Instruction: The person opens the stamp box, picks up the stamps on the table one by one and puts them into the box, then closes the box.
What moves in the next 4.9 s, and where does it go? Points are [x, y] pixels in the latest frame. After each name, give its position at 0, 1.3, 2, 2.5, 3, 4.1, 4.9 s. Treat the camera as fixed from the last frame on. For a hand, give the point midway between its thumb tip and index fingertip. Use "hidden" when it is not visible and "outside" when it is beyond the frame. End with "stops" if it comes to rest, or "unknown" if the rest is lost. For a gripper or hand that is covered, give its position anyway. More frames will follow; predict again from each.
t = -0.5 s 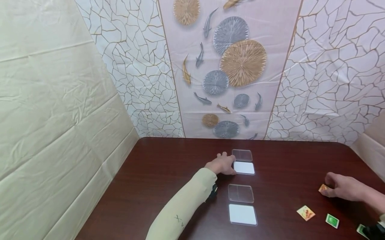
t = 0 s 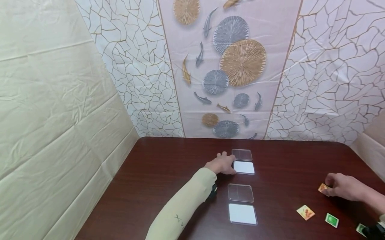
orange and yellow stamp: [324, 189] [322, 187] [322, 187] [320, 185] [312, 180] [287, 172] [273, 169]
right hand: [326, 188] [322, 185] [323, 184] [320, 180] [312, 176] [287, 168] [274, 164]

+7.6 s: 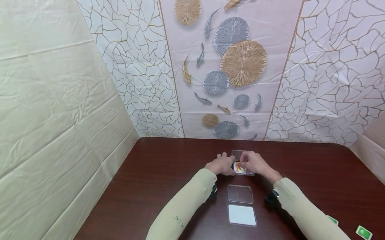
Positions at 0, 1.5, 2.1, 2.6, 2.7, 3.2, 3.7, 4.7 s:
right hand: [243, 163] [244, 163] [249, 163] [254, 165] [256, 166] [261, 170] [269, 176] [292, 197]

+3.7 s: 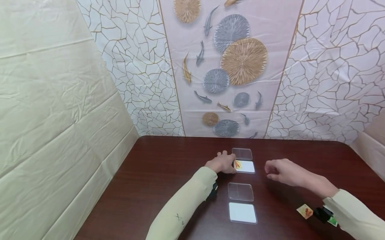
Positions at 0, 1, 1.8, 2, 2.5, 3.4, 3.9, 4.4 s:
right hand: [269, 174] [292, 194] [306, 207] stops

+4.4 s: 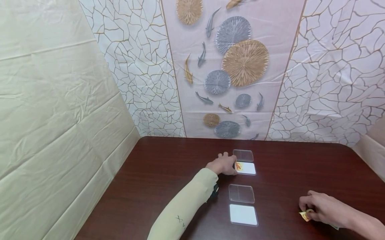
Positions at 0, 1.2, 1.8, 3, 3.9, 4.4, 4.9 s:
orange and yellow stamp: [307, 215] [307, 213] [299, 206] [283, 190] [273, 182] [266, 177] [259, 173]
right hand: [307, 212] [306, 210] [300, 203] [284, 188] [275, 179] [269, 174] [263, 170]

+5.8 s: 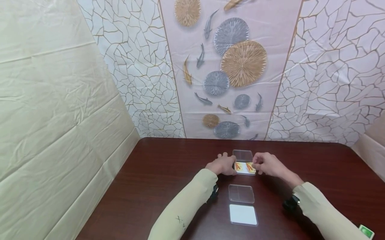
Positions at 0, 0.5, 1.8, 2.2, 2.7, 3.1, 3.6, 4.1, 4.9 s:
right hand: [256, 165] [255, 165] [255, 167] [255, 166] [260, 168] [266, 171] [272, 175] [282, 180] [301, 192]

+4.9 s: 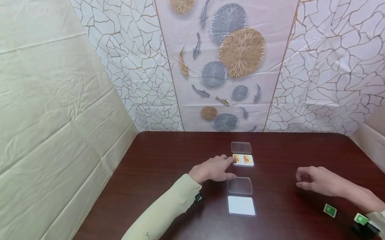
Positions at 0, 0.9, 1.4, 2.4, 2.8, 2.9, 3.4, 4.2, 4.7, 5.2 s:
green stamp: [330, 211] [330, 211] [330, 211] [329, 210] [329, 210] [329, 210] [329, 210] [317, 201] [307, 196] [293, 194]
left hand: [239, 168] [235, 182] [234, 193] [236, 203] stops
right hand: [299, 183] [315, 199] [323, 205] unknown

